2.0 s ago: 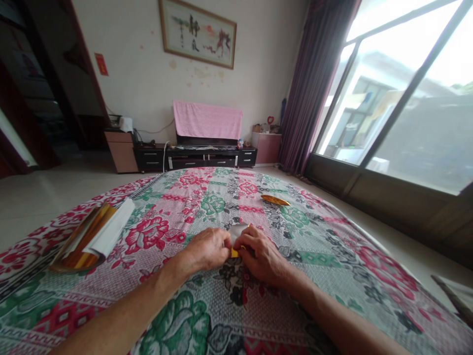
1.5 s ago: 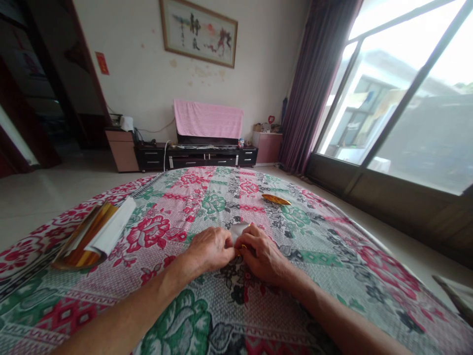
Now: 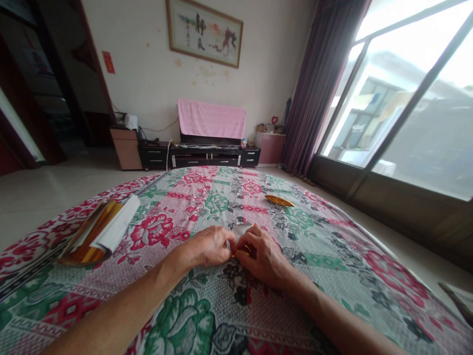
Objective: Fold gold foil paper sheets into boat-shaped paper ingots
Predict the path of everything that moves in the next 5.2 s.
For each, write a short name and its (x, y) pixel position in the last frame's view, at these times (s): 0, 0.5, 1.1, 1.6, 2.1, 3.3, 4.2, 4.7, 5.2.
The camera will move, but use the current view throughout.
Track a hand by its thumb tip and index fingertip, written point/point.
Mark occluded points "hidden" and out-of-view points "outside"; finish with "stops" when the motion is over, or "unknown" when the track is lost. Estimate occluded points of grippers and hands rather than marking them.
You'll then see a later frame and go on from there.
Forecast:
gold foil paper sheet: (239, 236) (239, 243) (244, 241) (241, 245) (242, 246) (241, 245) (244, 250) (243, 251) (240, 253)
left hand: (226, 252)/(235, 253) (227, 253)/(234, 255) (230, 248)/(235, 251) (222, 247)/(237, 238) (221, 261)/(236, 259) (237, 255)/(239, 224) (238, 253)/(246, 248) (236, 255)/(244, 249) (238, 263)/(244, 245)
right hand: (241, 252)/(241, 252) (251, 250)/(238, 250) (265, 228)/(263, 224) (256, 231)/(252, 223) (252, 241)/(248, 227) (249, 259)/(244, 236) (251, 255)/(248, 248) (252, 254)/(249, 251) (253, 256)/(238, 241)

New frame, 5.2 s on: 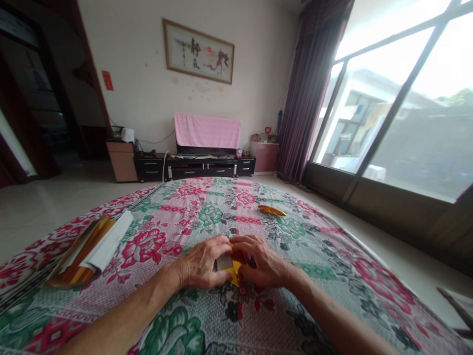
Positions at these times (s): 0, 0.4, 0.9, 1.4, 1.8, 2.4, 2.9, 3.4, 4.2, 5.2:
left hand: (230, 276)/(236, 257) (229, 278)/(235, 254) (233, 280)/(233, 255) (238, 280)/(229, 262) (235, 282)/(229, 260) (208, 259)/(217, 256) (216, 265)/(220, 272) (215, 271)/(219, 280) (218, 270)/(217, 277) (210, 259)/(219, 266)
right hand: (245, 269)/(230, 254) (246, 267)/(232, 254) (246, 265)/(236, 253) (247, 266)/(241, 272) (243, 273)/(241, 271) (246, 273)/(241, 279) (249, 263)/(245, 272) (254, 278)/(243, 279) (253, 276)/(246, 276) (241, 281)/(242, 285)

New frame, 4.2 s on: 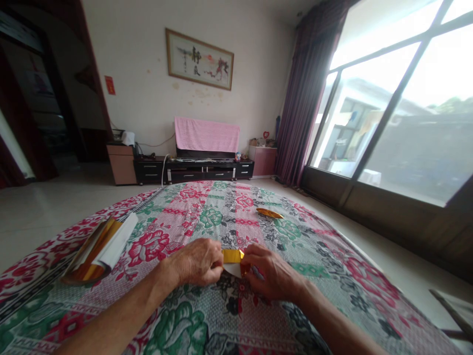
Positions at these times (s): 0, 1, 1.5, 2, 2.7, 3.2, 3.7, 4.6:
gold foil paper sheet: (233, 262) (228, 261) (229, 258) (236, 256) (235, 255) (233, 250) (230, 247) (230, 243)
left hand: (219, 268)/(218, 275) (211, 258)/(220, 265) (213, 257)/(225, 259) (215, 259)/(228, 249) (222, 258)/(229, 250) (222, 253)/(226, 248) (219, 244)/(222, 251) (218, 254)/(223, 256)
right hand: (252, 274)/(245, 274) (240, 278)/(242, 282) (236, 280)/(235, 280) (254, 261)/(252, 269) (252, 256)/(246, 262) (249, 253)/(241, 254) (246, 255)/(238, 256) (244, 247)/(240, 249)

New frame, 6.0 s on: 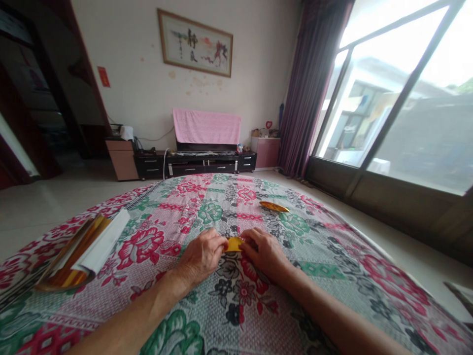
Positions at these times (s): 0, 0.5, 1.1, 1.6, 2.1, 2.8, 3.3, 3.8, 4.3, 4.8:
left hand: (223, 245)/(228, 248) (223, 245)/(228, 249) (217, 244)/(227, 248) (220, 245)/(227, 246) (222, 245)/(231, 249) (223, 249)/(236, 250) (223, 249)/(235, 252) (219, 250)/(233, 253) (208, 248)/(225, 253) (198, 246)/(219, 250)

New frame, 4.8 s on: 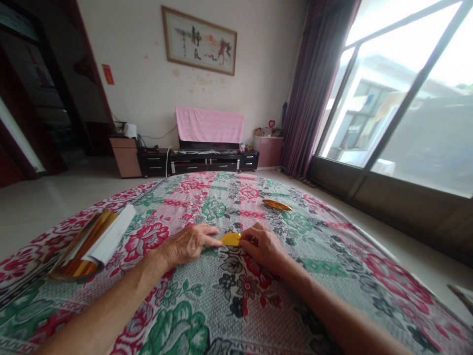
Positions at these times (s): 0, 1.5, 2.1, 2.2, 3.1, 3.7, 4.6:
gold foil paper sheet: (231, 240) (238, 240) (240, 238) (240, 237) (235, 229) stops
left hand: (202, 241)/(222, 245) (219, 247)/(236, 251) (231, 244)/(239, 240) (232, 243)/(239, 240) (227, 234)/(232, 227) (225, 229)/(230, 227) (227, 229)/(233, 230)
right hand: (243, 241)/(242, 241) (250, 241)/(244, 240) (253, 245)/(245, 238) (252, 241)/(245, 238) (252, 232)/(250, 232) (249, 232)/(246, 232) (246, 233)/(244, 226)

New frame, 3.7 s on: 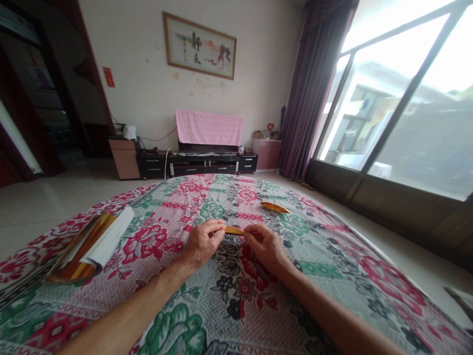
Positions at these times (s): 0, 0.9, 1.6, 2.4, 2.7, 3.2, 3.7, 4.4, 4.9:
left hand: (223, 231)/(228, 230) (225, 231)/(231, 232) (229, 236)/(229, 221) (230, 237)/(234, 233) (230, 234)/(234, 232) (232, 234)/(238, 236) (228, 239)/(237, 234) (223, 237)/(232, 231) (222, 234)/(230, 229)

